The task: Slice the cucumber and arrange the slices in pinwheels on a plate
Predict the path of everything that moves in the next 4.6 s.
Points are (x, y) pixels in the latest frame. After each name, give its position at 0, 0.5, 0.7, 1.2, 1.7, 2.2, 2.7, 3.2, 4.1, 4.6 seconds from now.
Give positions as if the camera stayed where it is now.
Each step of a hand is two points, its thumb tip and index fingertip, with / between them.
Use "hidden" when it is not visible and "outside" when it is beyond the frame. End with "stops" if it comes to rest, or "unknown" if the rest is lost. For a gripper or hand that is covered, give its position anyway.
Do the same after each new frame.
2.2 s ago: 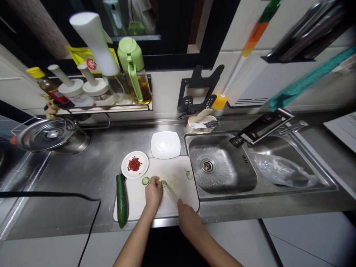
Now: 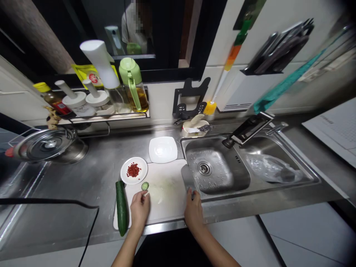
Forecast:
kitchen knife with black handle: (190, 186) (184, 184) (183, 180) (187, 175) stops
white square plate: (163, 150) (163, 150) (163, 150) (163, 150) (164, 149) (166, 161) (168, 186) stops
left hand: (147, 194)/(147, 193) (146, 195)/(147, 193) (147, 195)/(147, 193) (152, 159)/(149, 156) (152, 152)/(152, 151) (152, 164)/(153, 164) (153, 190)/(153, 194) (154, 191)/(154, 191) (143, 188)/(143, 187) (151, 185)/(150, 186)
right hand: (192, 204)/(190, 189) (188, 202)/(187, 188) (190, 201)/(187, 188) (183, 159)/(181, 158) (180, 151)/(178, 149) (183, 162)/(181, 160) (187, 187)/(183, 183) (186, 188)/(184, 185) (186, 189)/(184, 184) (183, 186)/(181, 180)

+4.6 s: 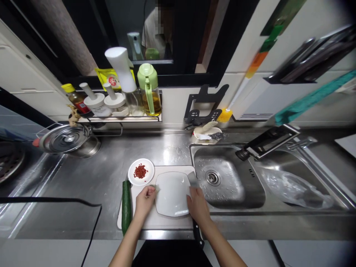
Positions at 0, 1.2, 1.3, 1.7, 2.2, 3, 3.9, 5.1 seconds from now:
thin cucumber slice: (156, 189) (172, 196) (172, 196) (173, 189) (172, 180) stops
thin cucumber slice: hidden (150, 188) (150, 188) (150, 188) (150, 188) (150, 188) (150, 188) (158, 189)
left hand: (156, 190)/(155, 190) (172, 195)/(171, 193) (172, 195)/(171, 192) (171, 188)/(170, 186) (168, 176)/(170, 176) (167, 185)/(173, 178) (163, 185)/(168, 178) (156, 190)/(156, 190)
right hand: (189, 196)/(188, 189) (177, 198)/(171, 198) (178, 198)/(172, 198) (178, 190)/(177, 191) (176, 181)/(174, 182) (179, 189)/(173, 182) (178, 190)/(174, 185) (177, 197)/(173, 195)

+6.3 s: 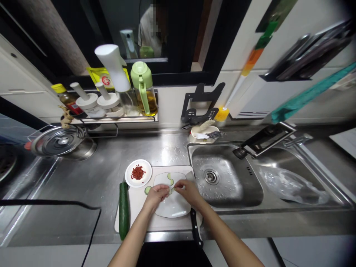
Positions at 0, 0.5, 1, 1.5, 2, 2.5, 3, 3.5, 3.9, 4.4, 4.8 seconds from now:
thin cucumber slice: (171, 190) (169, 180) stops
thin cucumber slice: (148, 190) (148, 190) (148, 190) (148, 190) (148, 190) (148, 190) (148, 190) (155, 192) (167, 200) (171, 205) (182, 196)
left hand: (170, 189)/(169, 188) (166, 180)/(166, 180) (166, 180)/(166, 180) (165, 180)/(167, 180) (164, 180)/(166, 181) (145, 191)/(144, 187) (146, 191)/(147, 188) (153, 193)/(151, 193) (167, 199)/(164, 199) (171, 201)/(171, 200) (179, 200)/(179, 200)
right hand: (176, 188)/(175, 189) (175, 175)/(173, 177) (175, 174)/(173, 177) (174, 174)/(174, 176) (175, 175)/(174, 177) (179, 199)/(177, 202) (177, 205)/(175, 208) (171, 203)/(169, 202) (170, 199)/(168, 199) (173, 204)/(171, 206) (185, 193)/(183, 193)

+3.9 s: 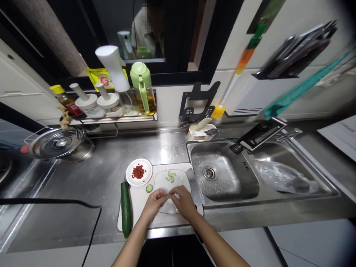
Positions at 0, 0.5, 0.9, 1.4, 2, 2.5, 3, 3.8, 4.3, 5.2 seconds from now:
thin cucumber slice: (169, 196) (173, 200) (183, 192) (184, 189) stops
thin cucumber slice: (149, 188) (149, 188) (149, 188) (149, 188) (149, 188) (149, 188) (149, 188) (149, 188) (151, 188) (175, 201)
left hand: (168, 195)/(166, 195) (173, 197)/(172, 196) (180, 196)/(180, 196) (180, 191)/(183, 192) (181, 191)/(183, 191) (182, 199)/(185, 192) (182, 198)/(184, 190) (150, 190)/(150, 186) (148, 189)/(149, 185) (175, 199)/(173, 201)
right hand: (172, 195)/(170, 195) (175, 199)/(173, 201) (186, 189)/(184, 189) (188, 184)/(187, 186) (190, 186)/(189, 186) (192, 199)/(188, 188) (190, 197)/(187, 187) (187, 200)/(185, 191) (178, 214)/(174, 211) (178, 198)/(176, 200)

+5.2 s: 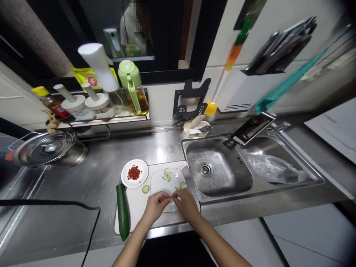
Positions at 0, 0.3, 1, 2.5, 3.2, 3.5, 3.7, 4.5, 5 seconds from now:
thin cucumber slice: (171, 199) (177, 203) (181, 186) stops
left hand: (171, 198)/(170, 199) (177, 195)/(178, 202) (178, 182)/(179, 183) (179, 180)/(179, 182) (176, 187)/(180, 185) (176, 188)/(180, 185) (174, 187)/(180, 181) (178, 182)/(180, 182) (144, 192)/(144, 188)
right hand: (175, 196)/(172, 198) (181, 203)/(178, 206) (187, 189)/(185, 187) (185, 189)/(185, 190) (186, 196)/(183, 191) (186, 195)/(183, 191) (186, 196)/(183, 191) (186, 196)/(183, 192) (182, 203)/(179, 199)

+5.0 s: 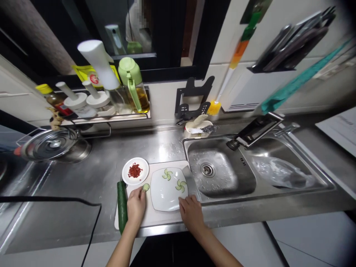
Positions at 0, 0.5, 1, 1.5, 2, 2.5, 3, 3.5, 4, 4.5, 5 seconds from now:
thin cucumber slice: (146, 187) (146, 186) (156, 196) (166, 201) (168, 199) (169, 201) stops
left hand: (143, 190)/(144, 186) (143, 189)/(145, 186) (154, 195)/(154, 196) (162, 193)/(165, 199) (167, 194)/(166, 191) (167, 195)/(169, 196) (165, 198)/(169, 198) (162, 207)/(171, 199) (162, 207)/(171, 199) (143, 190)/(144, 185) (143, 189)/(145, 186)
right hand: (181, 203)/(179, 199) (177, 207)/(174, 203) (172, 202)/(168, 197) (169, 201)/(165, 201) (173, 200)/(171, 198) (173, 202)/(172, 205) (174, 208)/(170, 207) (174, 216)/(168, 207) (174, 214)/(168, 208) stops

